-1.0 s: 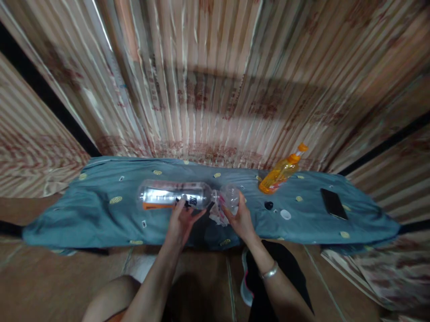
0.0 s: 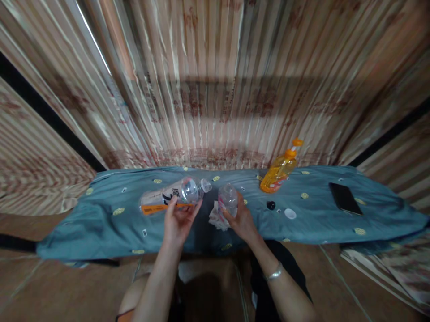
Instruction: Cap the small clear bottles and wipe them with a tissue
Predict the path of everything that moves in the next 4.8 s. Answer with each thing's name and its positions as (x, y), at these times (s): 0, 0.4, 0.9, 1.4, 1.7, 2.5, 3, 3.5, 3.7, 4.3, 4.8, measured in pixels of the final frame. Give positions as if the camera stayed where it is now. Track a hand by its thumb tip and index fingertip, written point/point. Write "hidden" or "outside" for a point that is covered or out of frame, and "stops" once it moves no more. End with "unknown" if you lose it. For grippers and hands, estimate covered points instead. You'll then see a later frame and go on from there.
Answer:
large clear bottle with silver and orange label: (173, 196) (177, 187) (173, 186) (173, 191) (172, 191) (169, 194) stops
left hand: (177, 195)/(181, 190) (187, 190)/(185, 189) (192, 191)/(189, 192) (194, 197)/(189, 202) (194, 198)/(187, 202) (199, 199)/(191, 196) (202, 199)/(195, 199) (204, 201)/(196, 197) (205, 201)/(195, 196) (205, 201)/(196, 196) (206, 201)/(197, 192)

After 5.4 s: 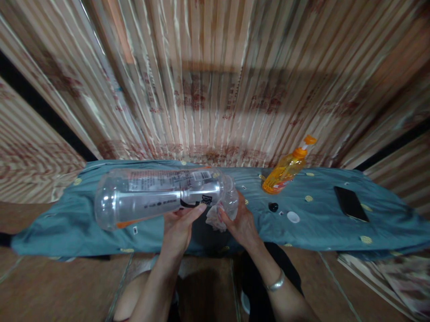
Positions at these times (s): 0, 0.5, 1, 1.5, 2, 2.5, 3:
left hand: (207, 202)/(197, 191) (208, 203)/(196, 189) (208, 204)/(196, 188) (208, 205)/(201, 204) (208, 205)/(205, 207) (208, 205)/(205, 202) (208, 206)/(202, 195)

